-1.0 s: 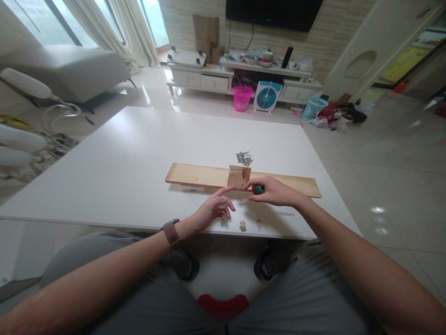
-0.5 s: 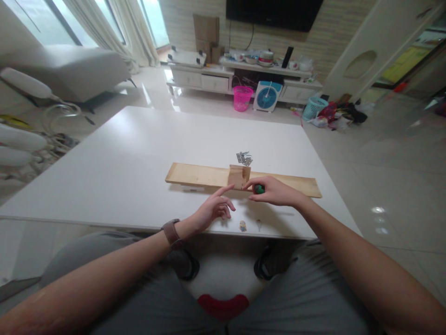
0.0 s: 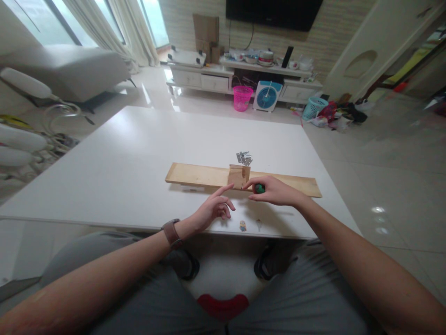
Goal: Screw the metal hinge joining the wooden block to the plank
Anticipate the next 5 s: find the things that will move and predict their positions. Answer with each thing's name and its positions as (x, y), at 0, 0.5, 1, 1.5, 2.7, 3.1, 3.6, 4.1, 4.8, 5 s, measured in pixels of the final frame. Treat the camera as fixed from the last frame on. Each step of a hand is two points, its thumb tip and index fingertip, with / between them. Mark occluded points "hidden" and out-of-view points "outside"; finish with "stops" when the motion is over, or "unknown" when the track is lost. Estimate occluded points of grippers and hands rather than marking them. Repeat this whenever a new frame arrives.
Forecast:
small hinged wooden block: (238, 176) (238, 176) (239, 176) (239, 179) (236, 202) (236, 202) (238, 199) (240, 185) (238, 176) (238, 176)
left hand: (229, 201)/(233, 186) (229, 200)/(232, 185) (229, 201)/(233, 185) (229, 200)/(235, 190) (229, 205)/(229, 203) (229, 204)/(228, 203) (227, 200)/(227, 202) (228, 199)/(233, 191) (227, 198)/(233, 186) (228, 199)/(233, 186)
right hand: (249, 198)/(245, 192) (249, 196)/(244, 189) (250, 197)/(244, 191) (251, 196)/(250, 194) (258, 192)/(254, 191) (257, 192)/(254, 192) (258, 192)/(254, 193) (257, 193)/(253, 193) (254, 189)/(247, 186) (253, 194)/(243, 188)

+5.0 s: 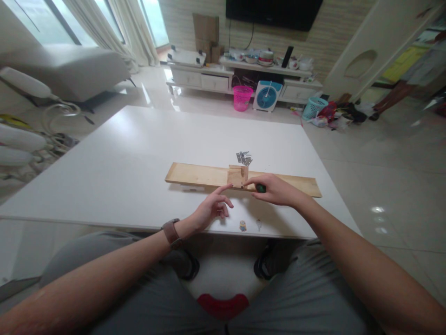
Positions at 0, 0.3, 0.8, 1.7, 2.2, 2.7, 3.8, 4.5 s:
small hinged wooden block: (238, 176) (239, 176) (238, 176) (239, 178) (238, 177) (238, 176) (237, 202) (235, 202)
left hand: (228, 199)/(233, 186) (228, 199)/(233, 186) (228, 200)/(233, 187) (229, 201)/(234, 188) (228, 200)/(233, 186) (228, 200)/(232, 187) (226, 204)/(229, 203) (227, 201)/(228, 203)
right hand: (253, 194)/(242, 188) (253, 195)/(243, 190) (252, 197)/(242, 190) (251, 199)/(244, 194) (251, 198)/(243, 191) (251, 197)/(242, 190) (257, 196)/(254, 199) (256, 195)/(254, 198)

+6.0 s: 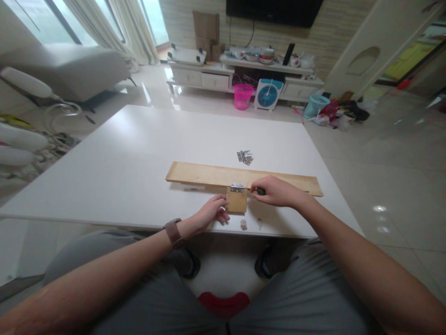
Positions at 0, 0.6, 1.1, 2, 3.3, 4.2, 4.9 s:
small hinged wooden block: (237, 202) (240, 193) (240, 178) (238, 176) (241, 182) (241, 180) (239, 175)
left hand: (230, 204)/(229, 202) (226, 193)/(230, 195) (228, 196)/(234, 187) (229, 197)/(231, 190) (228, 195)/(234, 197) stops
right hand: (256, 196)/(254, 199) (256, 189)/(249, 182) (259, 189)/(258, 193) (253, 194)/(242, 187) (252, 200)/(243, 196) (251, 199)/(243, 196) (252, 197)/(243, 188)

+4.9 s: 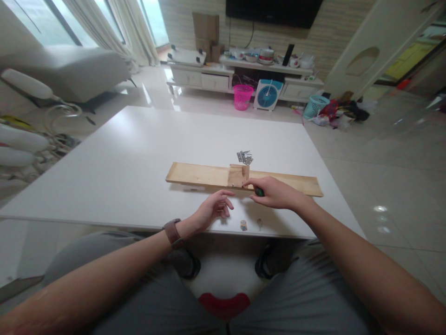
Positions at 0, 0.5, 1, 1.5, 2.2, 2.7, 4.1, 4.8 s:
green-handled screwdriver: (259, 192) (259, 192) (259, 192) (258, 192) (261, 183) (265, 178) (275, 166) (271, 168)
small hinged wooden block: (238, 176) (238, 176) (238, 176) (239, 176) (240, 177) (241, 187) (237, 201) (236, 202)
left hand: (228, 197)/(233, 196) (228, 197)/(233, 196) (228, 198)/(233, 197) (228, 198)/(230, 188) (229, 199)/(234, 188) (229, 199)/(232, 194) (230, 207)/(230, 204) (230, 207)/(231, 206)
right hand: (252, 197)/(243, 188) (252, 197)/(243, 187) (252, 197)/(243, 188) (252, 197)/(242, 190) (254, 187)/(247, 178) (257, 179)/(252, 171) (265, 172)/(277, 150) (262, 175)/(275, 154)

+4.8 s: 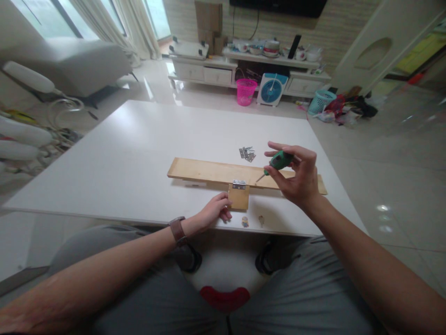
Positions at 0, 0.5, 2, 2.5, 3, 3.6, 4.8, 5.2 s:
green-handled screwdriver: (276, 164) (273, 164) (267, 159) stops
right hand: (266, 172)/(281, 149) (262, 171)/(274, 150) (265, 173)/(268, 140) (264, 174)/(268, 140) (265, 174)/(268, 140) (264, 169)/(269, 139) (260, 169)/(279, 146) (258, 169)/(276, 145)

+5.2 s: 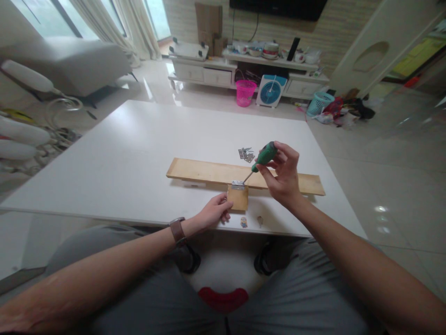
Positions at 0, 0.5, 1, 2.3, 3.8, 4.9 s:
right hand: (257, 169)/(274, 146) (255, 167)/(271, 143) (256, 167)/(269, 142) (260, 154)/(267, 136) (260, 155)/(269, 135) (260, 160)/(265, 139)

